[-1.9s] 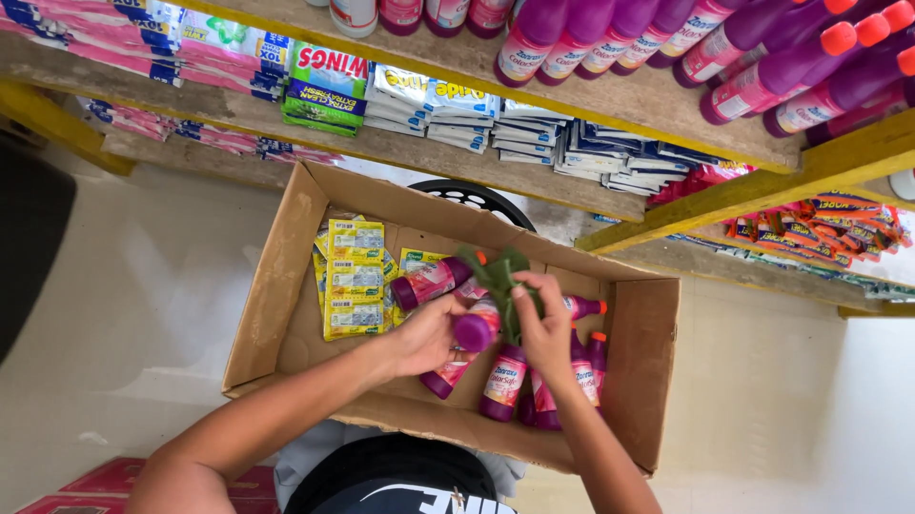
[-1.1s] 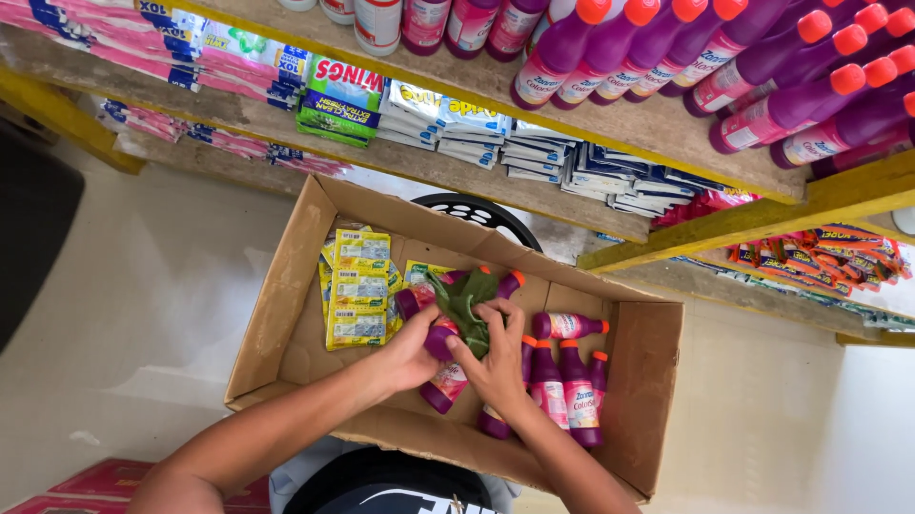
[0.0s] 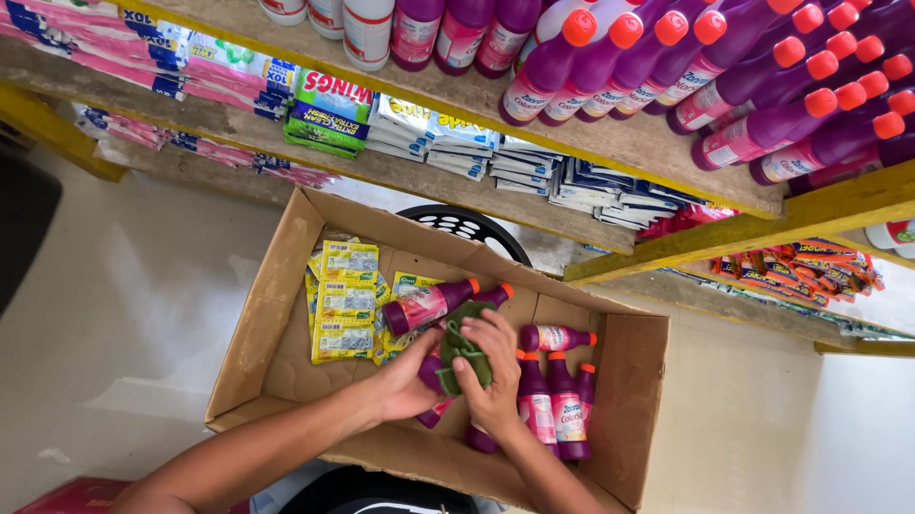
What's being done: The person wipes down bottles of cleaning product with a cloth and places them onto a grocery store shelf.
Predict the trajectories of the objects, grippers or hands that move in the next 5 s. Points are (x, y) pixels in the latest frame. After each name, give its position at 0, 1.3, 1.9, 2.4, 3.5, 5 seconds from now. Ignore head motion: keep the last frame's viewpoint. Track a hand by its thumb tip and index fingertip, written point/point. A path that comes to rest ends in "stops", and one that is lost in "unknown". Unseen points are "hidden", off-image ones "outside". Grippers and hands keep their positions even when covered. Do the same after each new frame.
purple bleach bottle with orange cap: (446, 357) (445, 343) (454, 340) (450, 348) (448, 324) (458, 364)
green cloth: (466, 350) (450, 366) (479, 348) (482, 340) (465, 358) (497, 346)
left hand: (442, 335)/(462, 343) (436, 327)/(454, 338) (444, 325)/(462, 328) (454, 320)/(463, 317) (445, 318)/(451, 298) (456, 346)/(473, 331)
right hand: (454, 360)/(462, 332) (434, 369)/(452, 337) (468, 342)/(487, 320) (472, 328)/(486, 311) (464, 347)/(472, 325) (503, 334)/(513, 315)

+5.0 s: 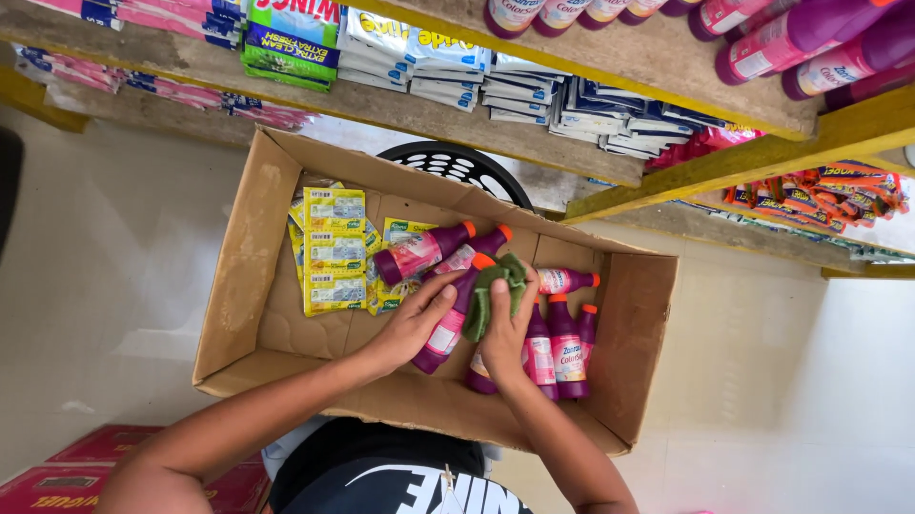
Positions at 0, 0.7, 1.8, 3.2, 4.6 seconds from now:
purple bleach bottle with orange cap: (453, 313) (467, 320) (460, 324) (464, 297) (482, 335)
green cloth: (495, 293) (514, 288) (502, 297) (501, 296) (522, 315)
left hand: (450, 294)/(469, 277) (473, 334)/(463, 301) (465, 326)/(451, 309) (462, 300)/(458, 306) (475, 365)/(499, 344)
right hand: (501, 279)/(513, 258) (494, 276)/(508, 252) (480, 305)/(498, 265) (501, 287)/(517, 256) (505, 322)/(510, 263)

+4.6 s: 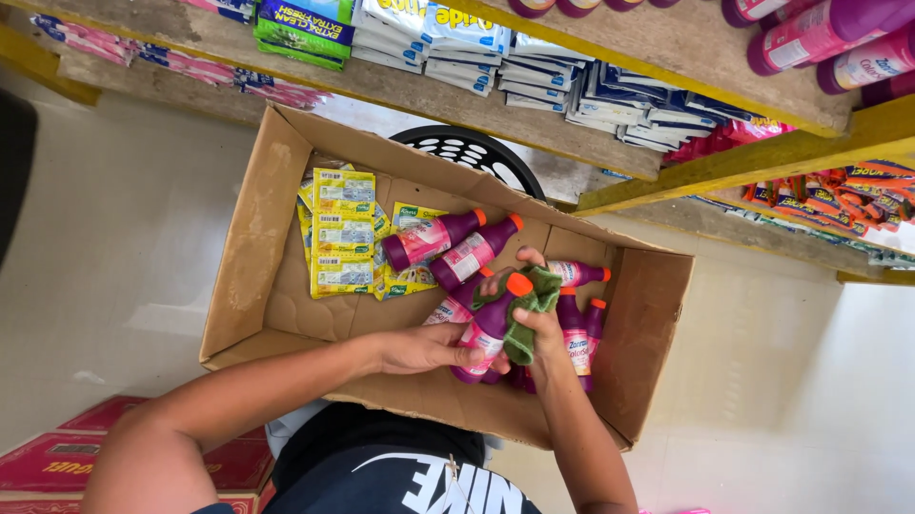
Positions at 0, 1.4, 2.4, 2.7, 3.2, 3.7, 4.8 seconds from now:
purple bleach bottle with orange cap: (490, 326) (489, 323) (444, 285) (457, 302) (453, 286) stops
green cloth: (532, 307) (530, 305) (454, 312) (493, 280) (458, 308) (441, 320) (467, 303)
left hand: (482, 356)/(507, 335) (488, 347)/(509, 333) (441, 252)/(452, 245) (456, 268)/(477, 265) (444, 260)/(467, 284) (437, 262)/(459, 293) (446, 259)/(462, 278)
right hand: (514, 314)/(522, 253) (520, 303)/(524, 264) (441, 320)/(441, 285) (489, 269)/(495, 241) (442, 319)/(449, 291) (419, 344)/(431, 326) (443, 303)/(466, 283)

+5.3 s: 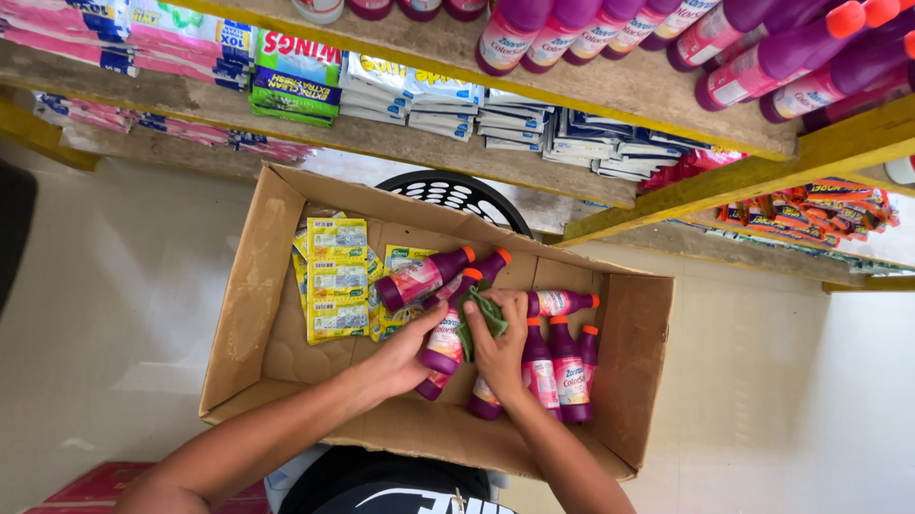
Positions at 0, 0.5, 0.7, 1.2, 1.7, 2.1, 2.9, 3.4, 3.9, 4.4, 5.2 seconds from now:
purple bleach bottle with orange cap: (450, 324) (441, 320) (439, 316) (449, 321) (454, 314) (444, 303) (457, 310) (449, 309) (445, 305) (443, 302) (452, 313)
green cloth: (482, 320) (466, 327) (460, 331) (472, 325) (483, 322) (457, 340) (489, 309) (472, 323) (462, 334) (452, 345) (473, 330)
left hand: (444, 300)/(455, 312) (439, 297)/(461, 307) (436, 294)/(458, 301) (442, 293)/(447, 300) (452, 290)/(456, 288) (440, 276)/(451, 276) (451, 288)/(458, 285) (446, 289)/(453, 288) (451, 290)/(452, 277) (445, 288)/(449, 274) (454, 291)/(458, 300)
right hand: (467, 303)/(478, 295) (452, 313)/(459, 305) (447, 317)/(453, 307) (460, 307)/(467, 297) (469, 307)/(476, 297) (441, 333)/(448, 317) (478, 294)/(485, 282) (459, 312)/(464, 296) (446, 326)/(453, 310) (436, 340)/(442, 322) (465, 317)/(470, 300)

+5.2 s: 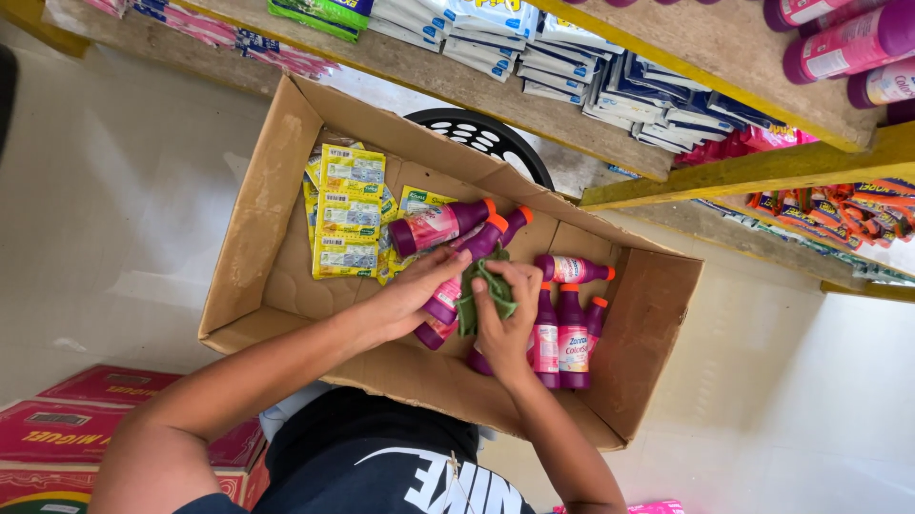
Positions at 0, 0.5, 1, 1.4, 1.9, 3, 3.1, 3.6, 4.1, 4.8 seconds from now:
green cloth: (485, 293) (494, 286) (483, 294) (465, 311) (456, 314) (455, 318) (458, 314) (453, 320) (468, 308) (486, 303)
left hand: (468, 248)/(469, 259) (460, 245)/(468, 253) (462, 249)/(467, 245) (452, 241)/(463, 240) (454, 244)/(466, 242) (457, 231)/(466, 249) (456, 237)/(464, 257) (449, 236)/(460, 257) (447, 242)/(466, 261) (477, 270)/(481, 228)
right hand: (477, 278)/(485, 261) (486, 269)/(496, 255) (477, 278)/(484, 266) (453, 299)/(465, 281) (442, 308)/(454, 288) (434, 316)/(444, 296) (442, 309)/(451, 289) (433, 320)/(443, 301) (447, 307)/(461, 288) (489, 292)/(499, 269)

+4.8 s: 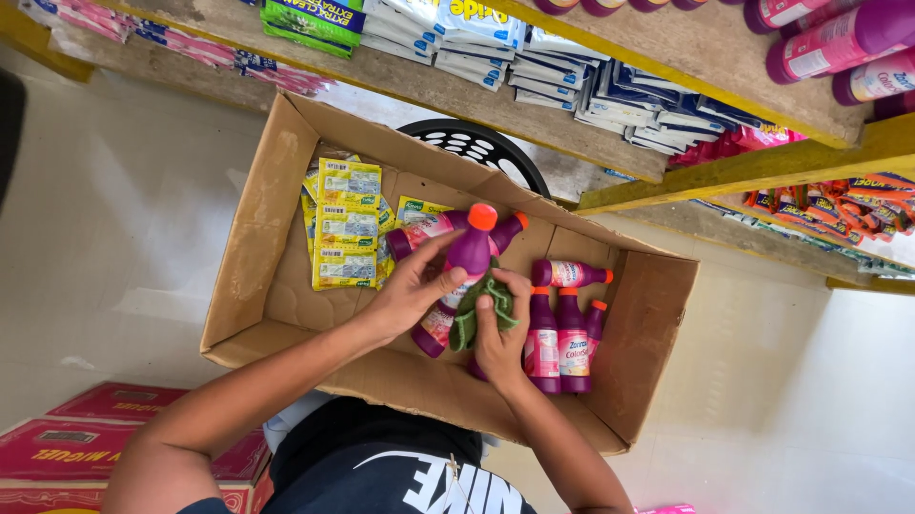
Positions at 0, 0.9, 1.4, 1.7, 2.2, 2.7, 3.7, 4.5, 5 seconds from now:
purple bleach bottle with orange cap: (463, 263) (472, 263) (492, 278) (460, 299) (430, 299) (433, 301) (427, 309) (424, 302) (423, 298)
green cloth: (482, 306) (501, 283) (498, 298) (495, 278) (439, 303) (464, 287) (459, 286) (458, 303) (464, 306)
left hand: (471, 273)/(474, 232) (475, 297)/(477, 236) (467, 281)/(496, 250) (449, 258)/(474, 260) (437, 251)/(453, 277) (431, 252)/(454, 266) (428, 252)/(445, 251) (442, 256)/(445, 270) (434, 255)/(437, 265)
right hand: (484, 295)/(494, 271) (510, 279)/(509, 255) (519, 264)/(506, 256) (498, 267)/(497, 253) (424, 327)/(424, 307) (455, 296)/(452, 282) (452, 290)/(453, 274) (445, 301)/(451, 272) (458, 288)/(457, 266)

